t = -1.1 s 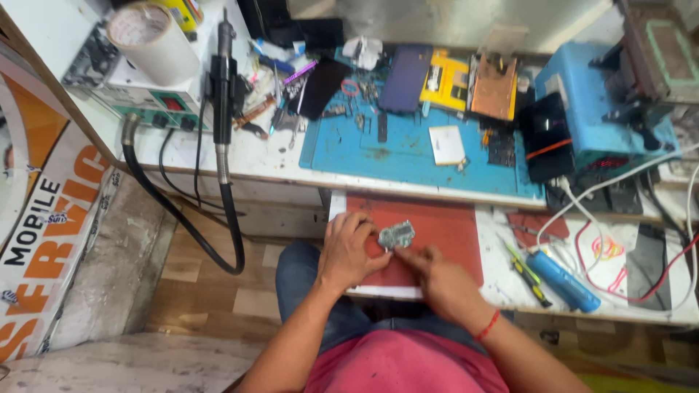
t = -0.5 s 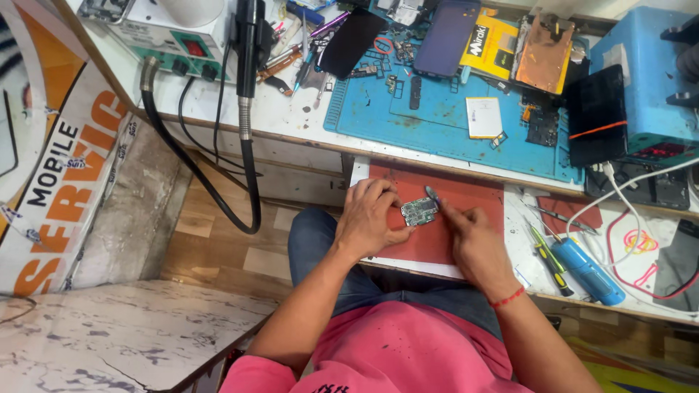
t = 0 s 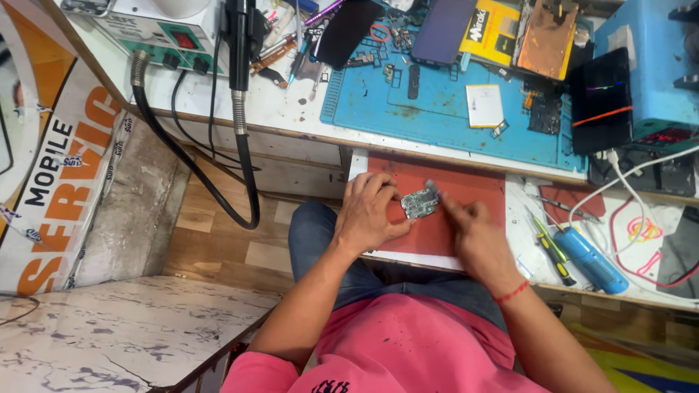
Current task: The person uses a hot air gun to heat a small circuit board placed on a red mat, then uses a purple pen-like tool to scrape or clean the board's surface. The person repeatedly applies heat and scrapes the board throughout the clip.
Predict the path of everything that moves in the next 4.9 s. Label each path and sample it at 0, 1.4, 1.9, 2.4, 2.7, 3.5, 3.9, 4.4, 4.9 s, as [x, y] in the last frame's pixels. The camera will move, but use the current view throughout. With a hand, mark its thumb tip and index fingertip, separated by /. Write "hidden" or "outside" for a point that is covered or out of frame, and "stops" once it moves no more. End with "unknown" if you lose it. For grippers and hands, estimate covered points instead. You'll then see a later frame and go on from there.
purple cleaning brush: [439, 195] [438, 196] [437, 197] [440, 196] [420, 224] [424, 219] [439, 207] [435, 198] [425, 217]

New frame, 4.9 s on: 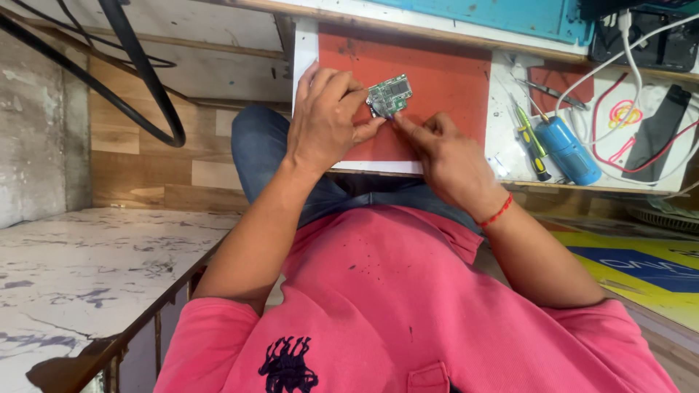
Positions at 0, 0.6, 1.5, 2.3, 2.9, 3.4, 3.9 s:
purple cleaning brush: [392, 115] [398, 113] [409, 82] [397, 80] [403, 108] [399, 97] [402, 92]
right hand: [433, 140]/[405, 106] [424, 148]/[400, 114] [429, 127]/[407, 93] [431, 128]/[406, 91] [432, 135]/[412, 99] [427, 122]/[406, 89] [427, 124]/[406, 91]

